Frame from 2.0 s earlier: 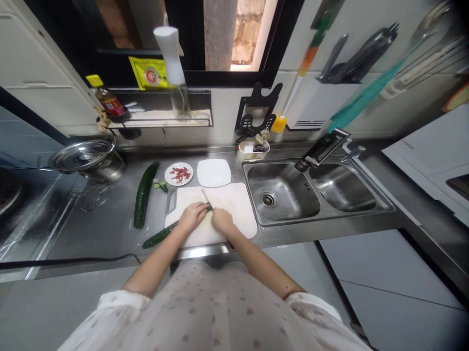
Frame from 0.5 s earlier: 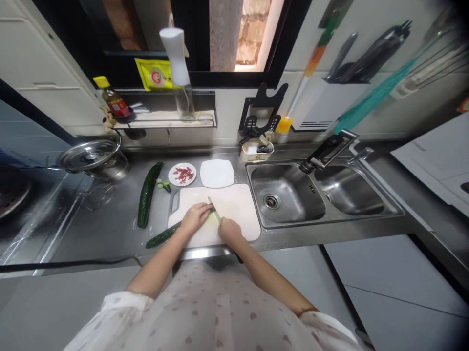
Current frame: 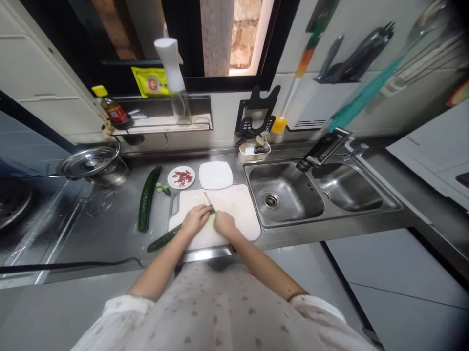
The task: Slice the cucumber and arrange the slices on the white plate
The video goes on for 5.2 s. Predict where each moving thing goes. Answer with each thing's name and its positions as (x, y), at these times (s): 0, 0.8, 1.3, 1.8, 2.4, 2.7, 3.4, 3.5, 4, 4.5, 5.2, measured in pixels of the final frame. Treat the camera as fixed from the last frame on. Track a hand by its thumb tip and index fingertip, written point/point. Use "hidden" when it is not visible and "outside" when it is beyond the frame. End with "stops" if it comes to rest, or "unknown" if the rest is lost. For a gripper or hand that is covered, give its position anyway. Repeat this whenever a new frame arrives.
kitchen knife with black handle: (214, 210) (221, 224) (228, 226) (233, 216) (235, 219) (239, 218) (241, 217) (241, 217) (238, 212) (230, 209) (220, 213)
round cucumber slice: hidden hidden hidden (226, 211) (221, 214) (197, 196) (185, 194) stops
left hand: (209, 213)/(213, 208) (209, 213)/(213, 208) (208, 212)/(211, 205) (202, 201)/(203, 195) (220, 211)/(220, 210) (196, 196)/(194, 195) (181, 196)/(182, 193) (181, 196)/(182, 193) (183, 195)/(183, 194) (206, 209)/(207, 208) (209, 212)/(213, 208)
right hand: (219, 218)/(217, 217) (227, 232)/(224, 231) (234, 232)/(232, 232) (239, 219)/(236, 215) (236, 219)/(233, 212) (245, 222)/(242, 213) (248, 223)/(244, 213) (248, 223)/(244, 212) (243, 217)/(239, 212) (232, 213)/(230, 215) (223, 216)/(221, 215)

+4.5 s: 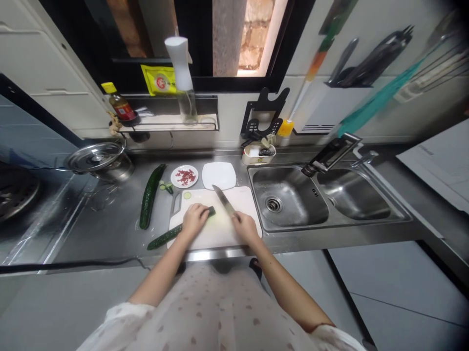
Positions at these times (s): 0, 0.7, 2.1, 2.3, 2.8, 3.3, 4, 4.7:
kitchen knife with black handle: (232, 212) (222, 215) (219, 214) (217, 209) (218, 212) stops
right hand: (234, 216)/(232, 217) (224, 218)/(223, 217) (224, 222)/(222, 221) stops

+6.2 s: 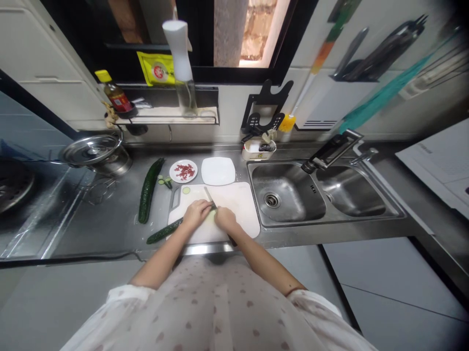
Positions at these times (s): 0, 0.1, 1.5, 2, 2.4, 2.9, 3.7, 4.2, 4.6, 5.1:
kitchen knife with black handle: (215, 206) (215, 205) (214, 205) (219, 213) (216, 207) (215, 207) (223, 224) (237, 218) (234, 216) (232, 217)
left hand: (211, 207)/(214, 205) (211, 207)/(214, 205) (210, 207)/(214, 205) (211, 207)/(214, 204) (211, 207)/(214, 204) (210, 207)/(214, 205) (210, 207)/(213, 204) (207, 204)/(208, 199) (211, 202)/(212, 198) (222, 210)/(221, 209)
right hand: (219, 213)/(218, 213) (219, 212)/(217, 212) (218, 211)/(217, 210) (223, 220)/(222, 219) (220, 214)/(218, 214) (220, 215)/(218, 214) (229, 232)/(226, 231) (243, 222)/(239, 220) (240, 219)/(237, 212) (237, 219)/(234, 212)

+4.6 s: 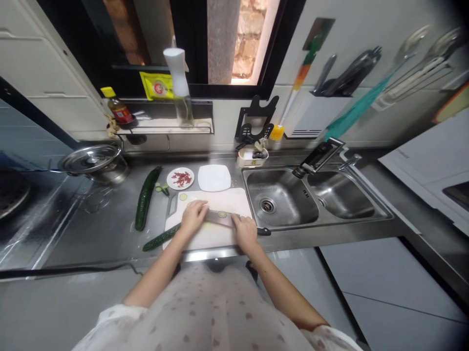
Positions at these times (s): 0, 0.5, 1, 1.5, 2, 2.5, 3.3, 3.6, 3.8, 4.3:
kitchen knife with black handle: (230, 220) (227, 221) (238, 219) (238, 219) (238, 219) (237, 219) (224, 213) (219, 215) (217, 214) (215, 213)
round cucumber slice: (222, 214) (218, 216) (194, 199) (189, 197) stops
left hand: (207, 207)/(208, 204) (217, 214)/(217, 214) (191, 199)/(191, 199) (183, 196)/(185, 194) (184, 197)/(185, 196) (183, 203)/(183, 200) (204, 212)/(204, 210) (207, 213)/(209, 210) stops
right hand: (235, 223)/(233, 217) (232, 223)/(229, 216) (243, 225)/(240, 215) (244, 225)/(241, 215) (243, 225)/(241, 215) (242, 225)/(239, 215) (225, 216)/(223, 217) (220, 216)/(219, 217) stops

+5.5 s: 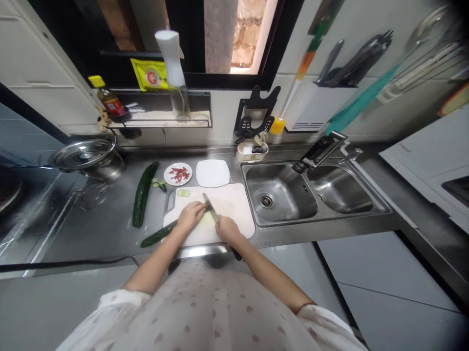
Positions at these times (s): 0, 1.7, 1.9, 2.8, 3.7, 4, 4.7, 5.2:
kitchen knife with black handle: (215, 216) (209, 205) (212, 208) (210, 207) (210, 207) (210, 207) (209, 205) (213, 216)
right hand: (220, 222)/(218, 221) (211, 210)/(209, 208) (215, 216)/(213, 214) (214, 214)/(212, 212) (213, 215)/(211, 211) (214, 215)/(212, 212) (211, 212)/(210, 209) (218, 223)/(216, 222)

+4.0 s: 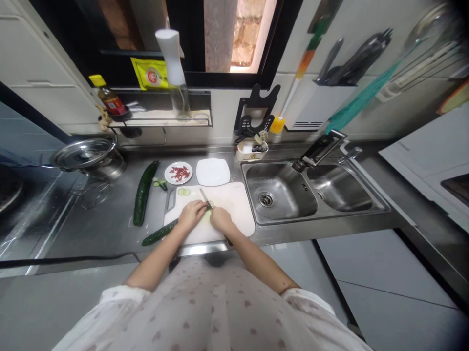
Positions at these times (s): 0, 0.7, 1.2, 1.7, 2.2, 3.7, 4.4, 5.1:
kitchen knife with black handle: (210, 206) (209, 204) (213, 215) (210, 206) (213, 213) (218, 222) (233, 225) (236, 222)
right hand: (214, 214)/(212, 211) (212, 210)/(210, 207) (219, 221)/(216, 220) (213, 213)/(212, 212) (217, 220)/(215, 219) (223, 229)/(221, 228) (238, 231)/(236, 231) (238, 226)/(236, 227)

